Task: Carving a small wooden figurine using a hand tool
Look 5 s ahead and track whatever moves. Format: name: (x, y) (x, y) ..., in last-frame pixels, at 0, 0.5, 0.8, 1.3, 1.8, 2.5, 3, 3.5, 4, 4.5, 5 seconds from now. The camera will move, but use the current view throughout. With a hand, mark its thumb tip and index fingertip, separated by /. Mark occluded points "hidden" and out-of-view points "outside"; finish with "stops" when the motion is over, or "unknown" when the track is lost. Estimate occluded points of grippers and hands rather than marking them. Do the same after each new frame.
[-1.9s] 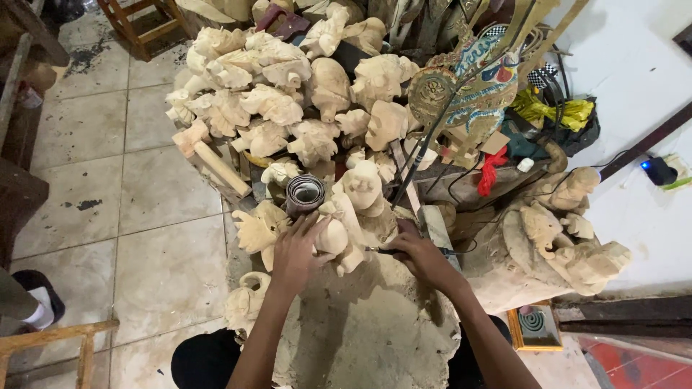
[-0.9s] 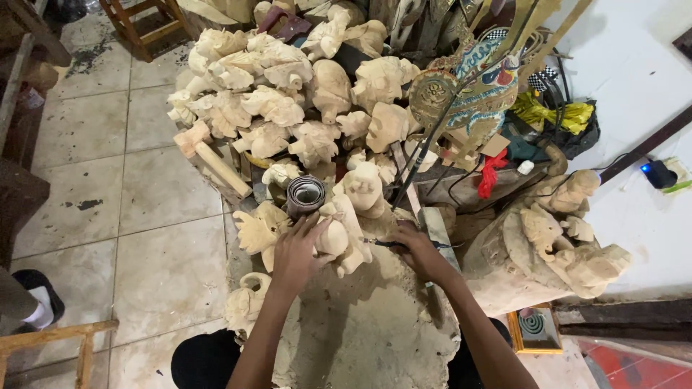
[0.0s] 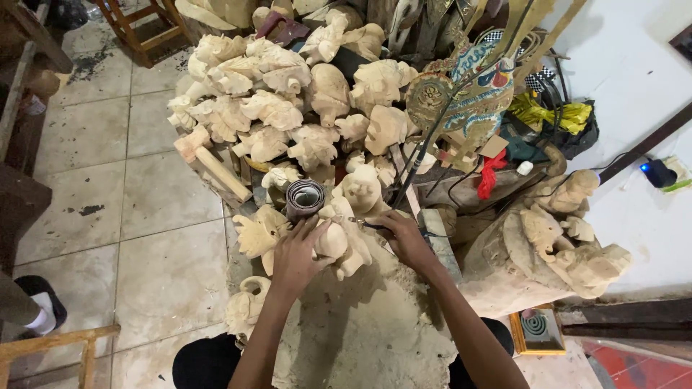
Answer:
black corded rotary carving tool: (381, 228) (381, 234) (387, 247) (381, 226) (384, 245) (380, 227) (382, 254) (384, 248) (381, 254) (375, 266) (368, 265)
right hand: (374, 227)/(369, 222) (376, 237)/(368, 231) (389, 251)/(378, 245) (374, 231)/(367, 227) (380, 247)/(373, 245) (372, 229)/(366, 225) (383, 257)/(377, 252) (385, 251)/(378, 248) (381, 258)/(377, 254) (372, 271)/(366, 264) (365, 268)/(359, 264)

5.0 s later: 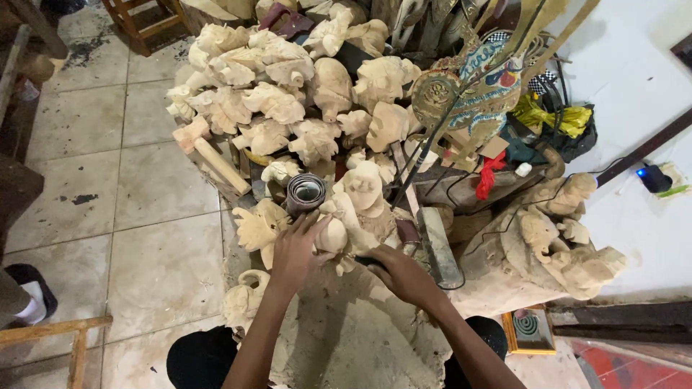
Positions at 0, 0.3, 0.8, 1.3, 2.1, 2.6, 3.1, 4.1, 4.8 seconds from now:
pale carved wooden figurine: (334, 237) (334, 237) (333, 237) (334, 237) (335, 237) (332, 236) (336, 243) (347, 250) (340, 259)
black corded rotary carving tool: (370, 261) (364, 248) (363, 248) (362, 250) (369, 242) (380, 224) (382, 229) (388, 236) (382, 242)
left hand: (334, 258)/(331, 214) (333, 258)/(331, 215) (333, 257)/(331, 213) (334, 257)/(331, 213) (332, 256)/(330, 213) (335, 257)/(317, 215) (340, 264)/(320, 214) (361, 256)/(340, 223) (359, 251)/(339, 216)
right hand: (367, 265)/(361, 260) (360, 250)/(352, 240) (360, 252)/(354, 240) (359, 255)/(352, 245) (365, 249)/(358, 236) (376, 224)/(374, 208) (383, 233)/(381, 214) (387, 238)/(386, 215) (379, 243)/(375, 220)

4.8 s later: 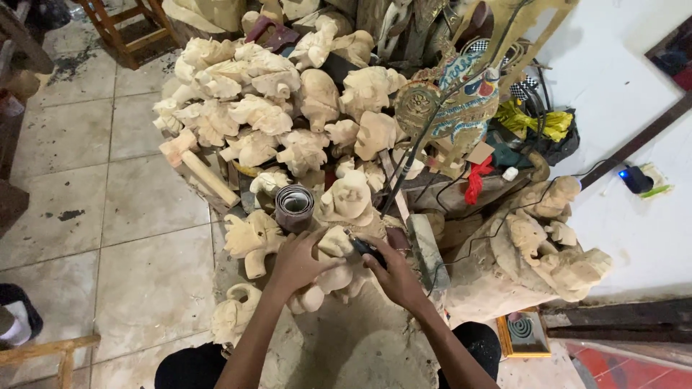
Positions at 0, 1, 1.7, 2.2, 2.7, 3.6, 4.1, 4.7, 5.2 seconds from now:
left hand: (347, 261)/(327, 227) (352, 279)/(353, 233) (348, 265)/(337, 224) (358, 255)/(338, 214) (350, 263)/(341, 224) (351, 255)/(337, 218) (347, 248)/(331, 216) (352, 245)/(333, 215) (352, 246)/(335, 215)

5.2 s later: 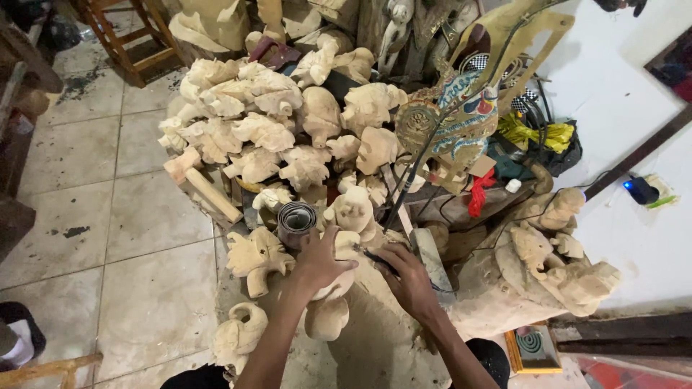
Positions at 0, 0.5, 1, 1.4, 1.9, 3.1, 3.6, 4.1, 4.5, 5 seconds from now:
left hand: (355, 263)/(337, 231) (359, 264)/(343, 230) (360, 263)/(342, 232) (361, 260)/(343, 230) (360, 261)/(341, 231) (363, 261)/(336, 233) (368, 259)/(337, 225) stops
right hand: (376, 263)/(372, 250) (381, 256)/(373, 248) (382, 253)/(371, 245) (380, 253)/(368, 245) (380, 251)/(366, 243) (380, 250)/(371, 245) (388, 253)/(380, 247) stops

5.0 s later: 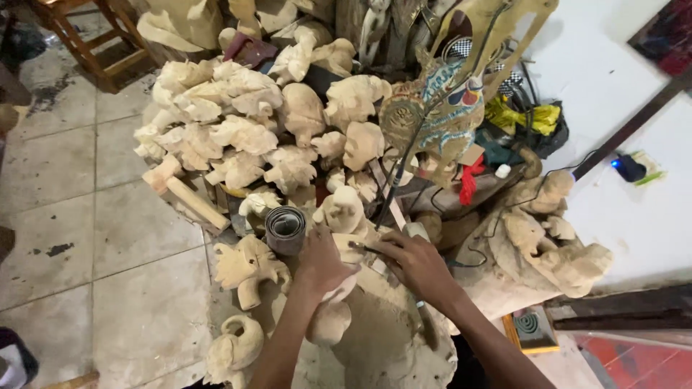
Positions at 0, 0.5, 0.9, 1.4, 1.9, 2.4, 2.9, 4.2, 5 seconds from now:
pale carved wooden figurine: (338, 290) (338, 291) (334, 292) (332, 293) (324, 294) (322, 294) (317, 291) (329, 300) (332, 298)
black corded rotary carving tool: (376, 252) (376, 249) (375, 250) (380, 254) (378, 253) (380, 257) (379, 267) (373, 275) (365, 264)
left hand: (364, 264)/(323, 228) (361, 269)/(334, 236) (361, 271)/(333, 238) (359, 273)/(328, 227) (353, 285)/(333, 242) (349, 285)/(331, 239) (351, 277)/(330, 234) (339, 282)/(324, 242) (344, 274)/(331, 239)
right hand: (380, 258)/(372, 251) (379, 254)/(371, 248) (382, 255)/(371, 248) (383, 256)/(370, 246) (377, 258)/(368, 250) (381, 267)/(369, 254) (381, 273)/(369, 256) (371, 276)/(365, 262) (364, 266)/(361, 255)

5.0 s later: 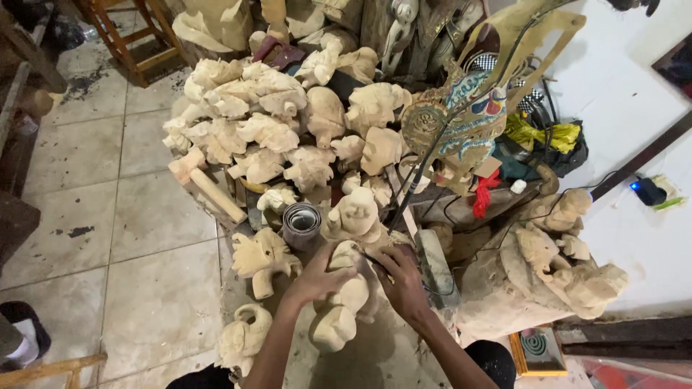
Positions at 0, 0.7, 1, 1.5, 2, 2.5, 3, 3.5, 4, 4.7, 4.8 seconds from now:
left hand: (357, 272)/(345, 239) (357, 259)/(348, 234) (358, 259)/(354, 238) (357, 257)/(353, 237) (358, 258)/(355, 240) (356, 259)/(352, 236) (357, 258)/(352, 236) (358, 258)/(351, 234) (348, 261)/(346, 232) stops

